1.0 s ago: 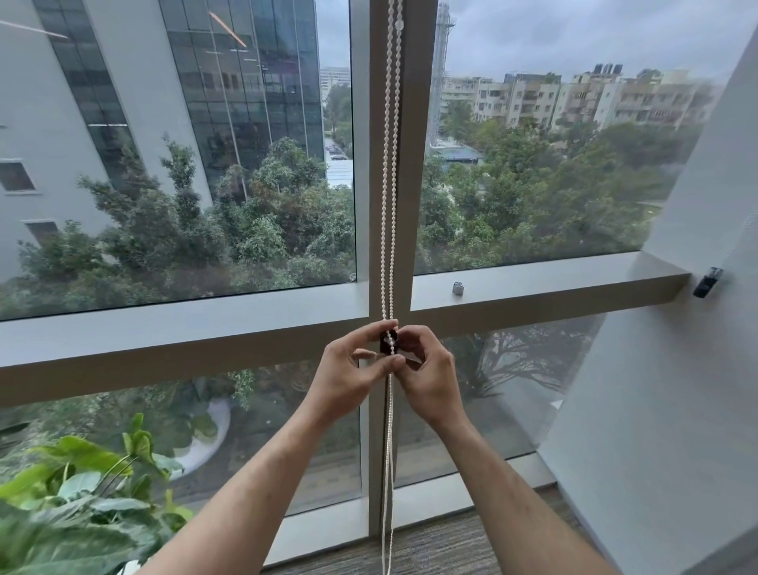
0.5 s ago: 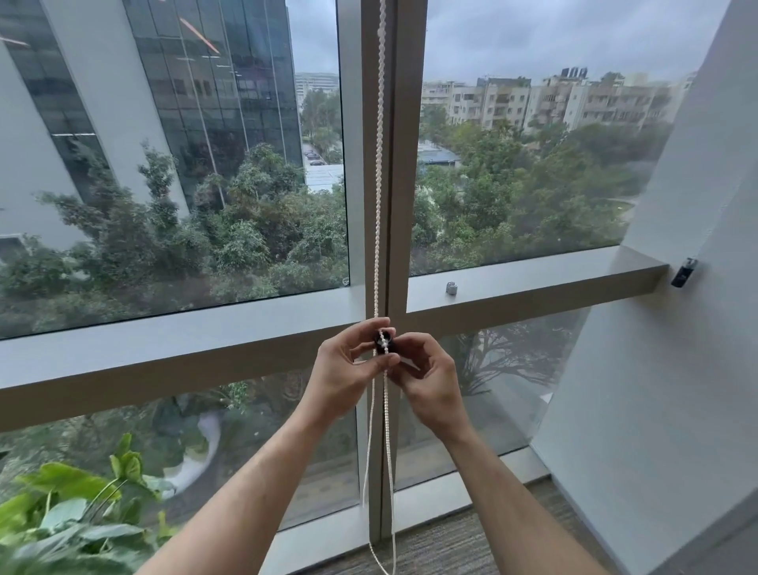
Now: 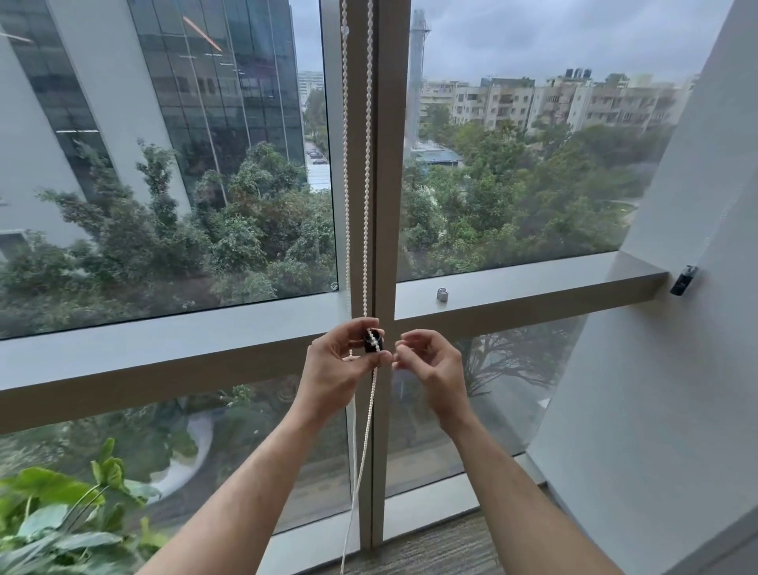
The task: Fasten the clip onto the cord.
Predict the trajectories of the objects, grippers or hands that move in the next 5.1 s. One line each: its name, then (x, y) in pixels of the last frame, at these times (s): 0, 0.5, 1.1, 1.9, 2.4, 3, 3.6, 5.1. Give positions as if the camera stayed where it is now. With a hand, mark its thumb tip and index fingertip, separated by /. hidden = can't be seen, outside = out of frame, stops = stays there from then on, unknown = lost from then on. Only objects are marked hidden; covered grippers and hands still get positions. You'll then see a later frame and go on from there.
white beaded blind cord: (366, 308) (374, 301) (383, 300) (364, 295) (363, 299) (371, 297) (371, 284) (369, 305)
black clip body: (373, 340) (381, 332) (381, 330) (374, 326) (370, 333) (373, 338) (374, 344) (369, 358)
small silver clip cap: (442, 295) (442, 295) (445, 292) (397, 308) (378, 319) (372, 320) (365, 311) (365, 336)
left hand: (390, 357)/(380, 322) (397, 348)/(388, 315) (397, 344)/(388, 313) (390, 339)/(380, 306) (393, 342)/(384, 306) (394, 345)/(391, 317) (385, 338)/(385, 316) (379, 361)/(379, 326)
right hand: (398, 349)/(402, 341) (441, 299)/(451, 297) (437, 294)/(442, 302) (387, 317)/(396, 301) (381, 329)/(378, 302) (388, 322)/(372, 305) (378, 375)/(360, 296) (378, 382)/(363, 318)

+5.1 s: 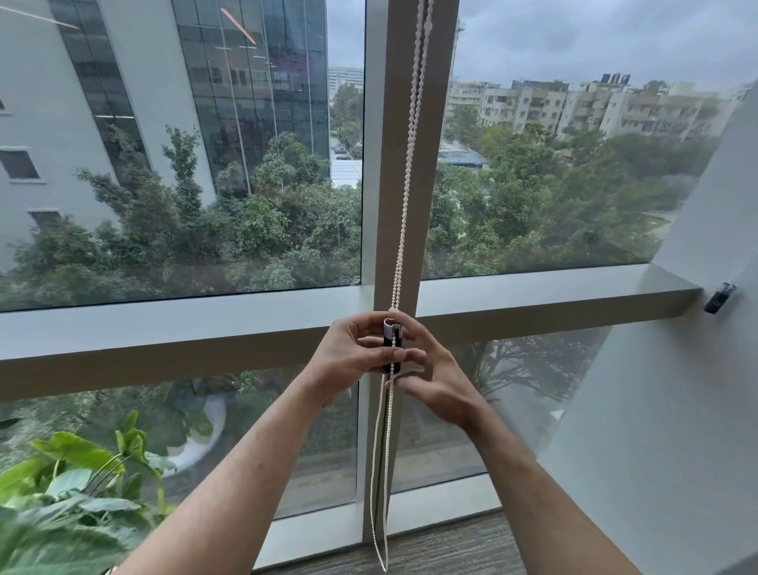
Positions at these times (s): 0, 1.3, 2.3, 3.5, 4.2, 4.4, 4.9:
white beaded blind cord: (396, 299) (376, 310) (381, 397) (369, 489) (366, 523) (366, 534) (371, 534)
black clip body: (392, 351) (392, 378) (389, 473) outside outside outside outside
small silver clip cap: (392, 328) (379, 363) (372, 462) (377, 565) outside outside outside
left hand: (403, 354)/(404, 320) (376, 335)/(379, 324) (381, 428)/(385, 419) (373, 509)/(374, 505) (373, 542)/(373, 539) (372, 553)/(373, 549) (373, 559)/(373, 556)
right hand: (399, 375)/(389, 310) (392, 386)/(378, 345) (389, 481)/(370, 446) outside/(372, 557) outside outside outside

